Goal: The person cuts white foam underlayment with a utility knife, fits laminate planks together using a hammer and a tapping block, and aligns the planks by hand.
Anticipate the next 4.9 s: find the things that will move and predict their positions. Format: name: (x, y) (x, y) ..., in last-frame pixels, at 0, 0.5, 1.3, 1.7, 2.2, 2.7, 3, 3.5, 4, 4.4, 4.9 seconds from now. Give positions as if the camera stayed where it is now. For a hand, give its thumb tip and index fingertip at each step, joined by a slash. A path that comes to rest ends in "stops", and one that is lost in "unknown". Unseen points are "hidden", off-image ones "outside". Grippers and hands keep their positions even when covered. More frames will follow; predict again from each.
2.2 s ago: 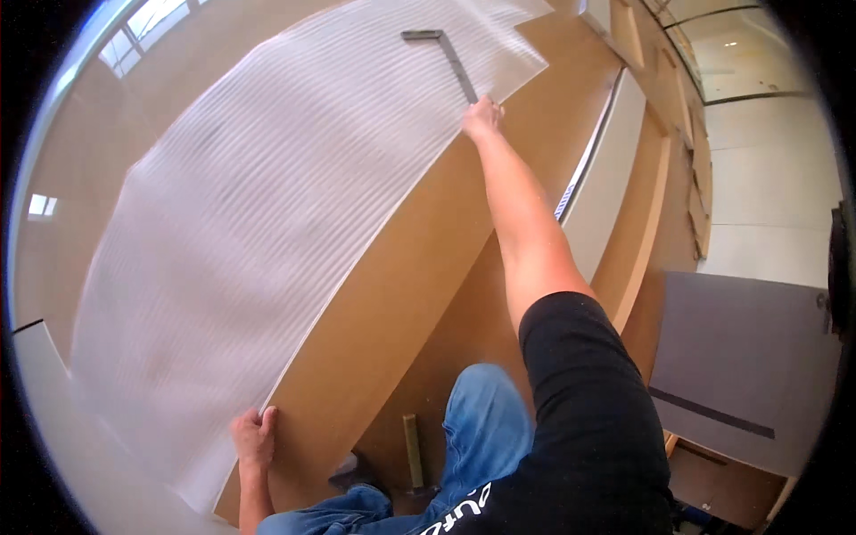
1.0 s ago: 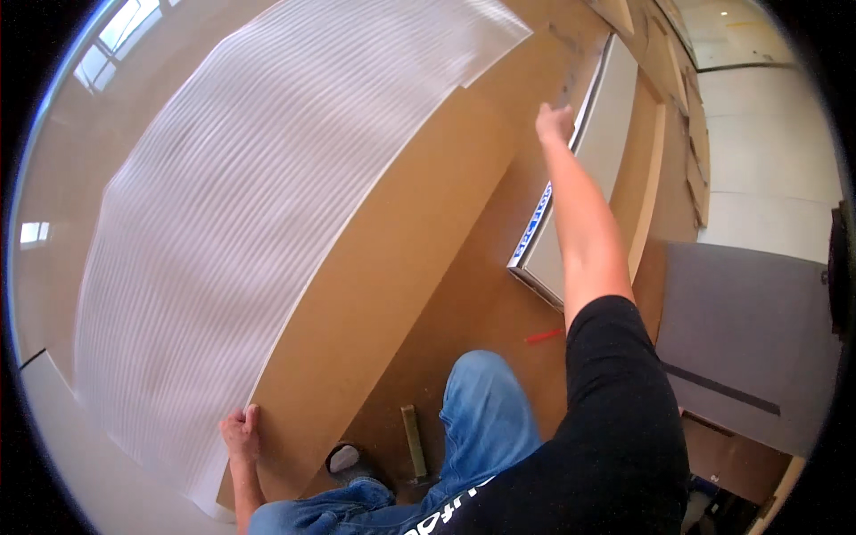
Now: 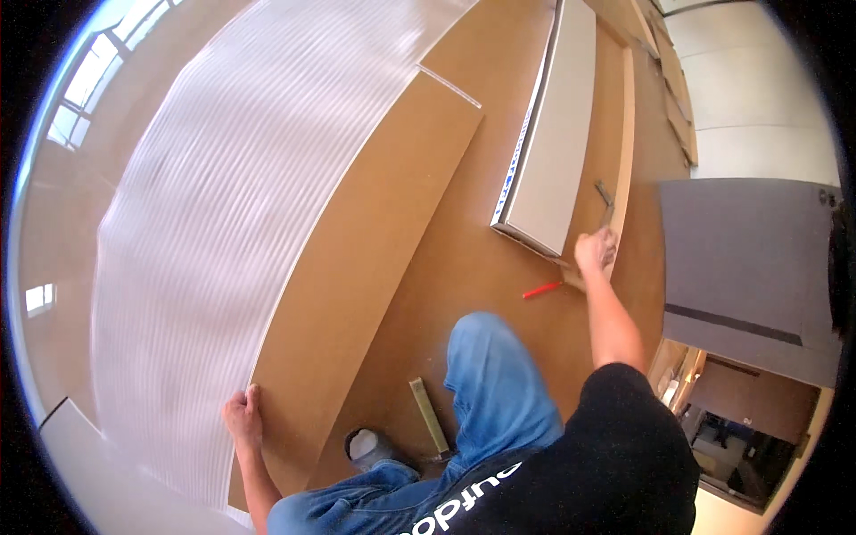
wood-look laminate plank: (342, 265) (350, 259) (348, 259) (343, 263) (343, 263) (328, 302) (327, 310) (330, 310) (312, 354) (312, 328) (355, 260)
claw hammer with yellow-green handle: (433, 425) (433, 425) (433, 425) (433, 425) (433, 425) (433, 425) (433, 425) (434, 421) (436, 417) (437, 413) (397, 94)
left hand: (253, 384)/(249, 409) (264, 380)/(260, 406) (249, 379)/(243, 405) (250, 385)/(244, 415) (258, 380)/(252, 404) (262, 368)/(255, 390) (274, 365)/(261, 378) (297, 371)/(264, 347) (282, 365)/(262, 353) (291, 380)/(253, 364) (332, 301)/(295, 266)
right hand: (591, 233)/(604, 233) (421, 217)/(429, 229) (411, 213)/(423, 231) (417, 211)/(424, 229) (410, 212)/(423, 234) (401, 227)/(422, 245) (410, 214)/(431, 230) (431, 184)/(452, 196) (432, 406)/(434, 396) (443, 407)/(443, 402) (451, 74)/(435, 64)

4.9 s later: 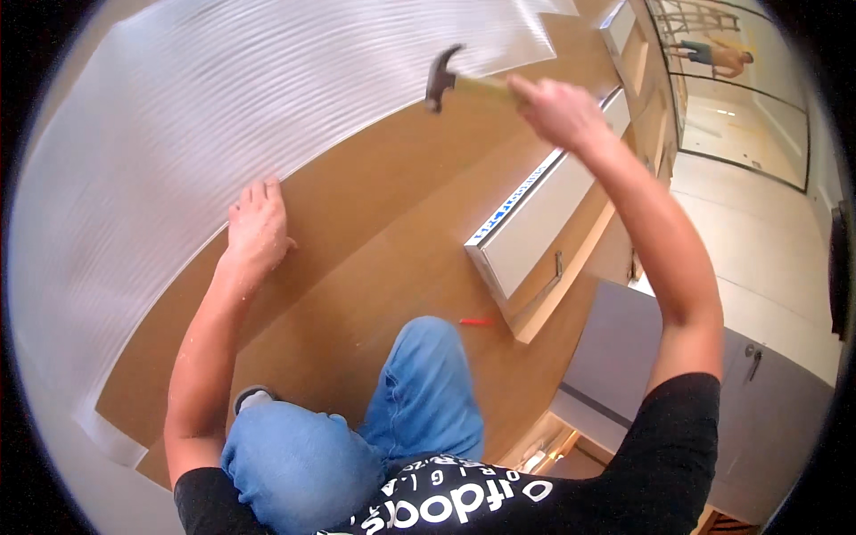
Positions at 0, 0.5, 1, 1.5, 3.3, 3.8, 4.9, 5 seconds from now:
wood-look laminate plank: (334, 211) (349, 201) (350, 193) (350, 193) (188, 346) (195, 318) (258, 261) (293, 223)
claw hammer with yellow-green handle: (481, 90) (463, 53) (452, 60) (464, 65) (328, 351) (335, 341) stops
left hand: (288, 241)/(271, 185) (279, 244)/(270, 184) (281, 248)/(270, 182) (280, 246)/(270, 181) (134, 346)/(111, 340) (135, 343)/(119, 336) (170, 308)/(149, 278) (198, 281)/(181, 246)
right hand: (527, 104)/(519, 88) (499, 50)/(490, 50) (508, 34)/(504, 37) (513, 42)/(506, 43) (335, 303)/(311, 304) (192, 246)/(187, 236) (367, 121)/(370, 115) (429, 99)/(431, 93)

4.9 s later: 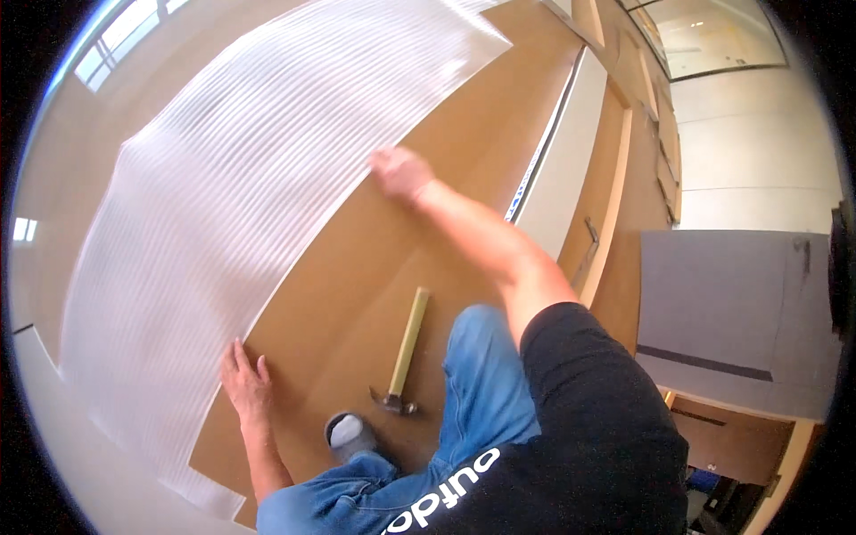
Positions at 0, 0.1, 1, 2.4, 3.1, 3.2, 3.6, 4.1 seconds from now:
wood-look laminate plank: (325, 301) (344, 265) (393, 199) stops
wood-look laminate plank with grey underside: (567, 158) (567, 158) (567, 158) (567, 158) (567, 158) (567, 158) (588, 150) (625, 141)
left hand: (259, 359)/(235, 340) (279, 331)/(258, 308) (296, 301)/(283, 295) (392, 78)/(390, 56) (381, 56)/(378, 37) (368, 32)/(368, 18) (224, 27)/(238, 3) (150, 200)/(143, 172)
right hand: (375, 168)/(376, 162) (417, 132)/(417, 127) (413, 121)/(419, 117) (460, 100)/(467, 85) (547, 188)/(567, 189) (534, 233)/(556, 235) (522, 256)/(527, 254) (523, 263)/(534, 255)

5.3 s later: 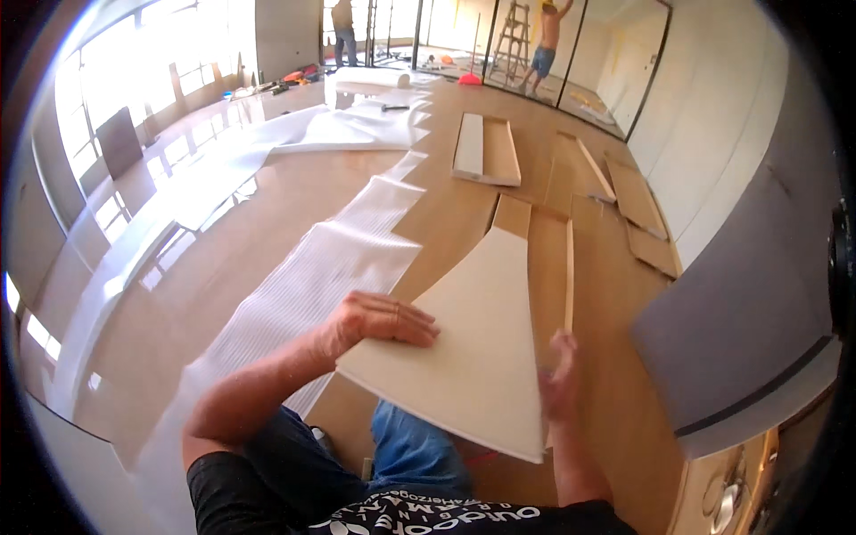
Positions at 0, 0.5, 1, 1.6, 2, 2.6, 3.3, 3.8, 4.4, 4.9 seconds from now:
wood-look laminate plank with grey underside: (479, 305) (576, 111) (357, 193) (355, 326) (344, 333) (346, 326) (345, 326) (343, 324) (344, 322) (339, 331)
left hand: (411, 360)/(426, 339) (416, 194)/(372, 104) (241, 269)/(244, 267) (261, 382)/(256, 401) (269, 379)/(261, 394) (269, 380)/(262, 395) (264, 381)/(258, 396) (264, 380)/(256, 396) (263, 381)/(253, 395) (271, 379)/(262, 395)
right hand: (536, 365)/(549, 338) (612, 152)/(625, 139) outside (396, 293)/(408, 303) (387, 298)/(391, 312) (376, 297)/(381, 311) (377, 297)/(382, 312) (377, 298)/(382, 312) (377, 295)/(381, 311) (371, 301)/(382, 316)

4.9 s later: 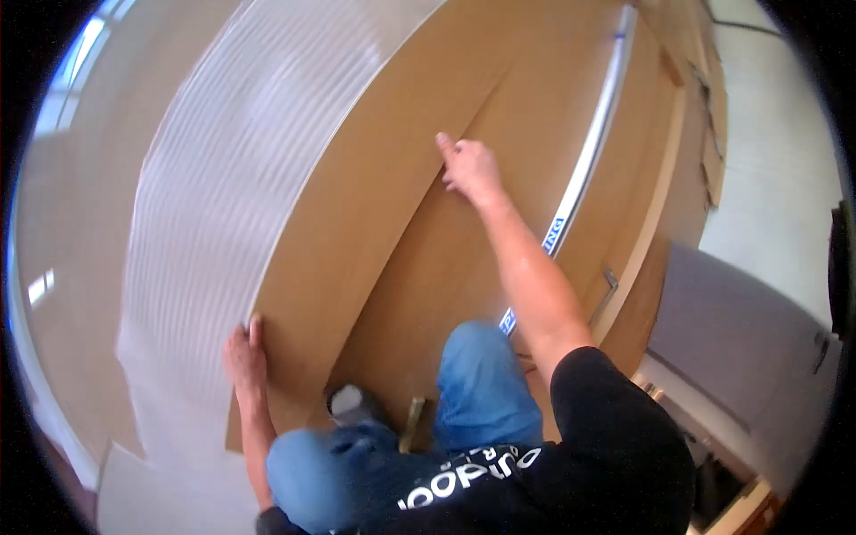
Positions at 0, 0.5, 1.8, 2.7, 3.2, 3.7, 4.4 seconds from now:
claw hammer with yellow-green handle: (409, 431) (409, 431) hidden hidden (420, 408) (452, 353) (442, 4)
wood-look laminate plank with grey underside: (364, 194) (342, 237) (367, 219) (346, 253) (340, 213) (371, 179) (396, 149)
left hand: (257, 316)/(249, 340) (278, 324)/(249, 315) (307, 296)/(283, 273) (269, 343)/(259, 335) (268, 362)/(242, 338) (310, 256)/(288, 239) (372, 203)/(342, 163)
right hand: (437, 139)/(449, 168) (426, 160)/(452, 172) (419, 385)/(419, 376) (438, 381)/(440, 373) (419, 376)/(419, 374) (515, 307)/(508, 294) outside

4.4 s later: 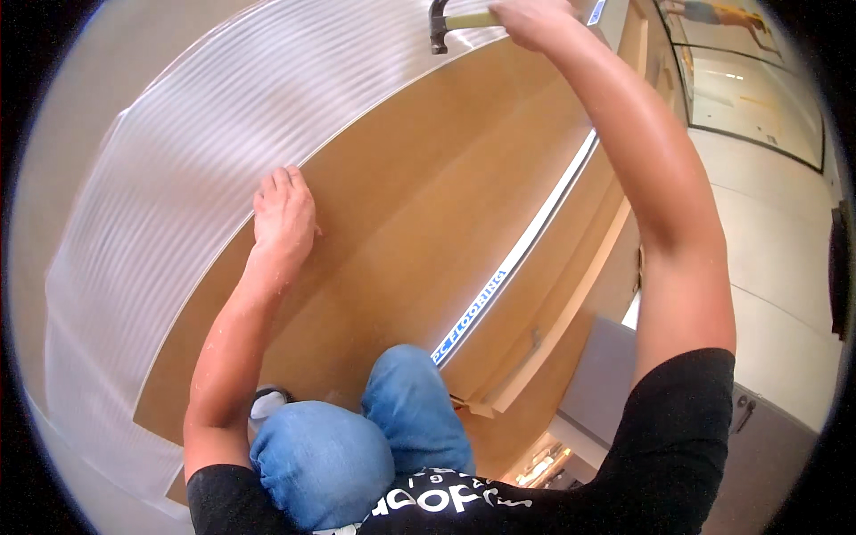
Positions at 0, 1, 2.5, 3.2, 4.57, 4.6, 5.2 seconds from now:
claw hammer with yellow-green handle: (468, 21) (463, 43) (473, 38) (440, 252) (431, 265) stops
wood-look laminate plank with grey underside: (354, 171) (360, 167) (361, 163) (311, 211) (290, 237) (273, 247) (335, 159)
left hand: (311, 227)/(290, 171) (308, 229)/(292, 174) (308, 231)/(290, 168) (242, 241)/(236, 212) (146, 372)/(138, 369) (145, 368)/(137, 364) (285, 158)/(291, 115)
right hand: (515, 25)/(516, 24) (513, 7)/(514, 9) (519, 5)/(516, 6) (453, 284)/(459, 257) (194, 269)/(191, 260) (200, 266)/(194, 256) (391, 252)/(418, 215)

